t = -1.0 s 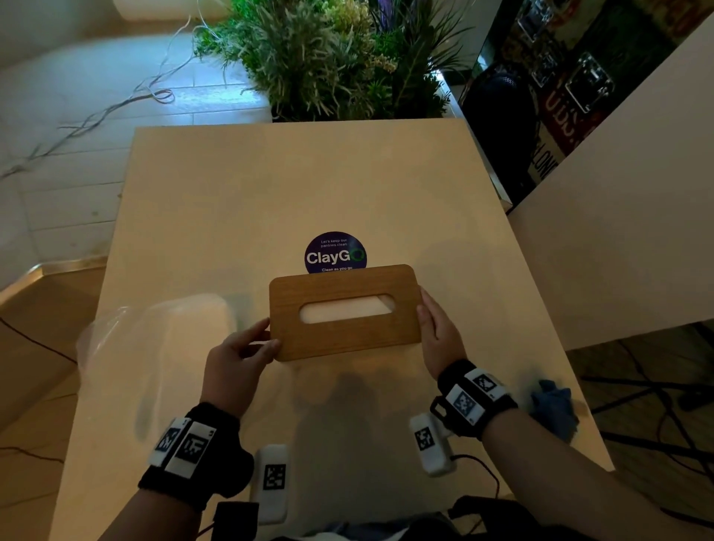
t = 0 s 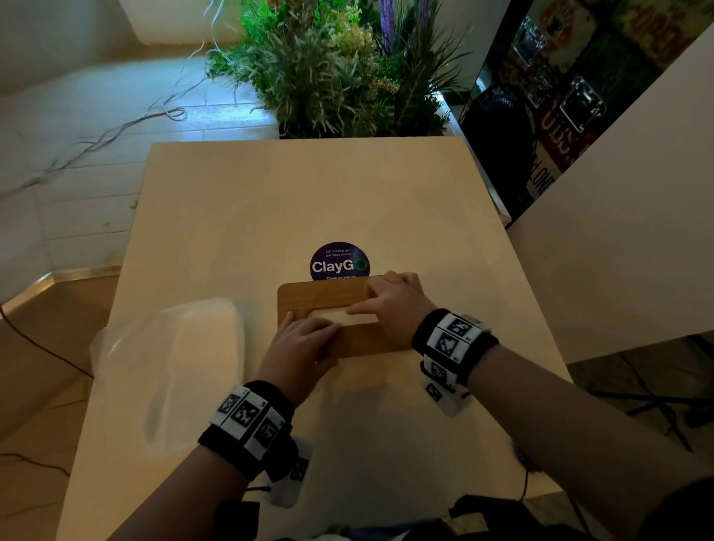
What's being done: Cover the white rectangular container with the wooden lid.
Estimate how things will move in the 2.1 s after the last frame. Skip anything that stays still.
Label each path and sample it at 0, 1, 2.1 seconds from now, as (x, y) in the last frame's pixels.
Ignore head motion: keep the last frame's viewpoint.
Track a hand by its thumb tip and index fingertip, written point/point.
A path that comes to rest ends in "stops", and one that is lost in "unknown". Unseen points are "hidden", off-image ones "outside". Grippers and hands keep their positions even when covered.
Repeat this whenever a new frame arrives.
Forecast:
white tissue: (345, 317) (350, 314) (359, 309)
left hand: (336, 357)/(342, 319) (334, 356)/(339, 319) (291, 321)/(287, 305)
right hand: (369, 311)/(346, 308) (378, 299)/(372, 292) (418, 312)/(415, 298)

